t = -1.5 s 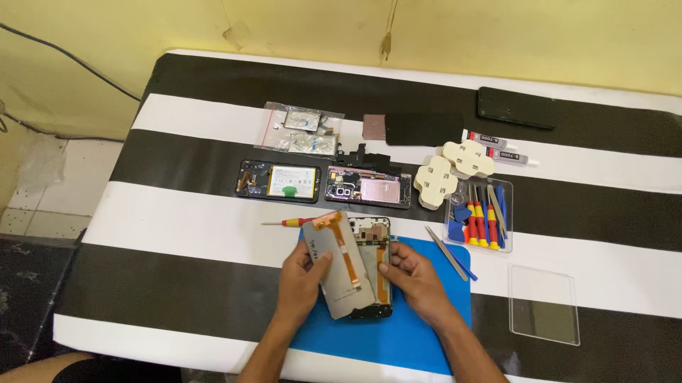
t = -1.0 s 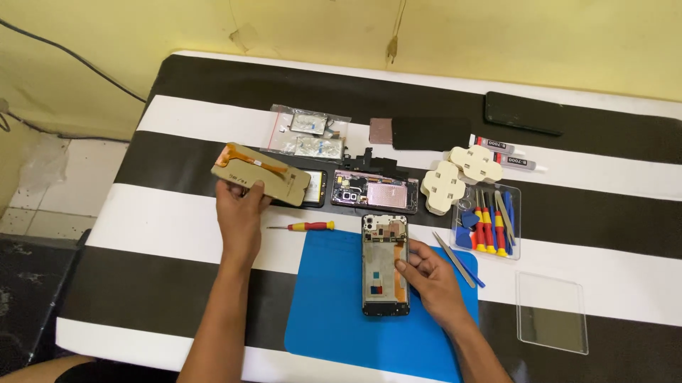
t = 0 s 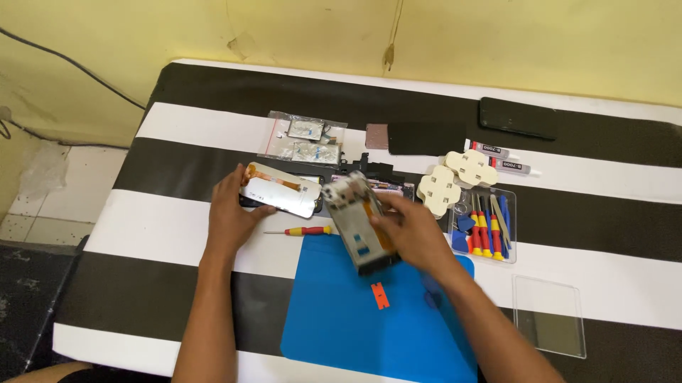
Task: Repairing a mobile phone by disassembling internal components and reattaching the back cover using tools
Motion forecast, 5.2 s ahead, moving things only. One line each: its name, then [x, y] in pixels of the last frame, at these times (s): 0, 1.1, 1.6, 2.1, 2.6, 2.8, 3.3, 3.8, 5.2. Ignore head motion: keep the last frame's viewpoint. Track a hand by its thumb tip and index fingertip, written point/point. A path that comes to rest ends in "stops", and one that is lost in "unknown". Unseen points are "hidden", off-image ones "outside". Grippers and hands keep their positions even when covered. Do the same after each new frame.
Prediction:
phone chassis with orange ribbon cable: [360, 223] [281, 187] [281, 186] stops
small thin metal bracket: hidden hidden hidden hidden [381, 251] [383, 251] [385, 256] [300, 188] [280, 187]
left hand: [274, 212]/[241, 167] [274, 208]/[247, 169] [265, 203]/[246, 167] [265, 202]/[249, 172] [261, 193]/[248, 172] [281, 203]/[282, 193] [305, 226]/[310, 218] [267, 210]/[271, 197] [268, 217]/[265, 190]
right hand: [366, 223]/[367, 199] [292, 216]/[285, 169] [298, 210]/[283, 167] [298, 210]/[286, 167] [403, 250]/[393, 245] [402, 256]/[396, 248] [401, 254]/[402, 255] [304, 178]/[308, 177] [357, 244]/[356, 247]

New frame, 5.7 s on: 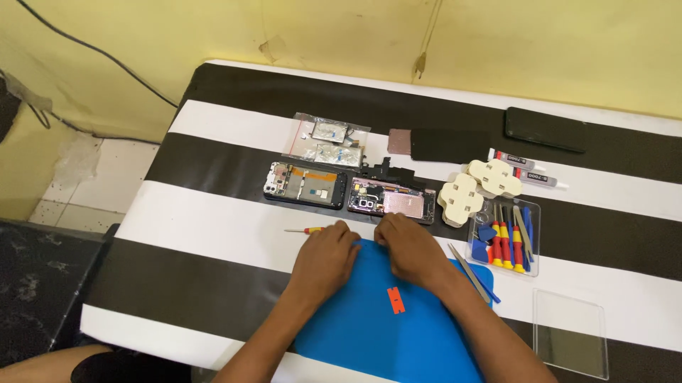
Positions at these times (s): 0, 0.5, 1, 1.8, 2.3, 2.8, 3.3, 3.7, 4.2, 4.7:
left hand: [357, 247]/[357, 238] [353, 250]/[357, 248] [360, 246]/[355, 247] [357, 248]/[354, 249] [301, 188]/[298, 188] [293, 186]/[291, 187] [256, 185]/[258, 191] [261, 184]/[262, 191] stops
right hand: [382, 243]/[383, 242] [371, 247]/[372, 253] [372, 250]/[370, 251] [368, 249]/[372, 250] [367, 250]/[372, 251] [367, 249]/[371, 251] [360, 244]/[366, 246] [309, 184]/[312, 181] [294, 186]/[295, 184] [292, 183]/[296, 182]

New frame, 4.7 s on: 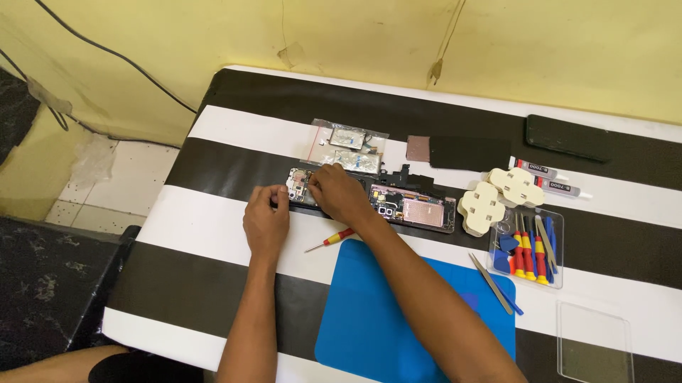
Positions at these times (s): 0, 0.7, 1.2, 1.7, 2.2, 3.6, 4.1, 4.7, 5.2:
smartphone with green back: [567, 138] [567, 138] [567, 138] [567, 138] [567, 138] [565, 145] [584, 138] [436, 272] [370, 297]
left hand: [283, 189]/[284, 195] [282, 189]/[283, 194] [280, 191]/[282, 193] [282, 191]/[284, 194] [280, 191]/[283, 195] [279, 193]/[286, 194] [275, 192]/[284, 192] [412, 283]/[414, 232] [361, 264]/[392, 256]
right hand: [311, 189]/[314, 188] [374, 192]/[375, 188] [424, 276]/[415, 266] unknown

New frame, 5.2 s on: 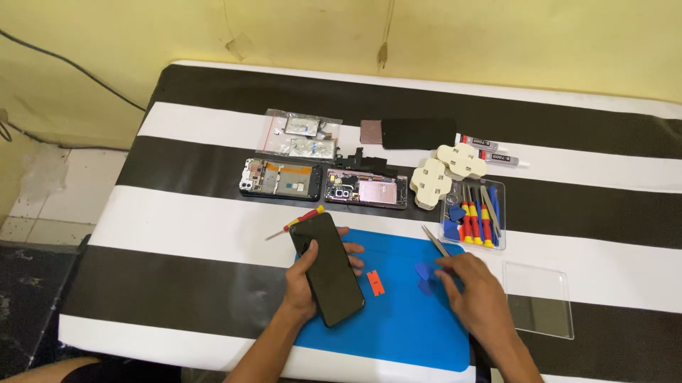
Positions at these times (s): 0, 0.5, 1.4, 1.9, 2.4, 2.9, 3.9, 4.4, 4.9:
smartphone with green back: [326, 269] [333, 263] [341, 267] [341, 263] stops
pair of blue opening picks: [424, 279] [424, 280] [424, 284] [457, 270] [534, 267] [503, 262] stops
left hand: [317, 240]/[348, 231] [307, 230]/[363, 227] [318, 233]/[375, 238] [318, 230]/[375, 236] [321, 229]/[376, 235] [320, 228]/[375, 234] [312, 230]/[376, 234] [310, 224]/[377, 234] [313, 223]/[376, 233]
right hand: [434, 277]/[432, 260] [420, 290]/[413, 271] [414, 296]/[415, 276] [449, 282]/[449, 269] [538, 266]/[541, 260] [542, 292]/[546, 281] [368, 294]/[378, 277] [436, 247]/[437, 242] [444, 252]/[441, 246]

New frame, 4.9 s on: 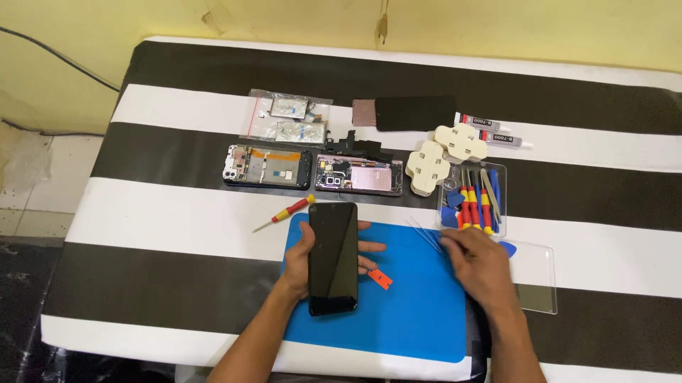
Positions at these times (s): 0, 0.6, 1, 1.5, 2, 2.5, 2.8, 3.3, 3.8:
orange plastic razor blade: [379, 278] [379, 278] [379, 278] [379, 278] [379, 278] [379, 278] [379, 278] [377, 281] [355, 304]
left hand: [301, 217]/[370, 224] [304, 222]/[369, 225] [304, 223]/[369, 226] [305, 223]/[370, 226] [306, 224]/[370, 225] [305, 223]/[370, 225] [305, 222]/[370, 224] [305, 225]/[351, 215] [321, 245]/[329, 212]
right hand: [442, 242]/[438, 235] [447, 255]/[453, 248] [449, 254]/[453, 247] [447, 255]/[452, 249] [447, 255]/[451, 247] [420, 273]/[425, 257] [380, 288]/[383, 271] [381, 286]/[379, 280] [359, 308]/[360, 310]

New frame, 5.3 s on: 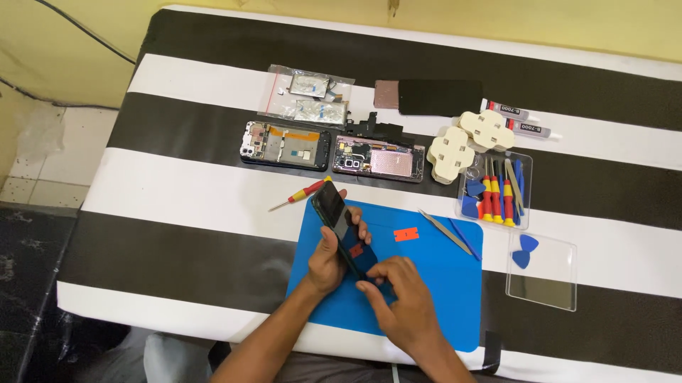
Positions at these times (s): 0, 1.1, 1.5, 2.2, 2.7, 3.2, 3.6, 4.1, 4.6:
smartphone with green back: [345, 234] [377, 230] [377, 233] [369, 240] stops
left hand: [325, 228]/[345, 194] [350, 239]/[360, 205] [352, 234]/[361, 205] [360, 237]/[369, 203] [361, 233]/[383, 209] [365, 234]/[376, 199] [364, 237]/[367, 195] stops
right hand: [361, 285]/[369, 280] [412, 259]/[394, 254] [407, 261]/[387, 260] [391, 271]/[379, 266] [386, 274]/[383, 267] stops

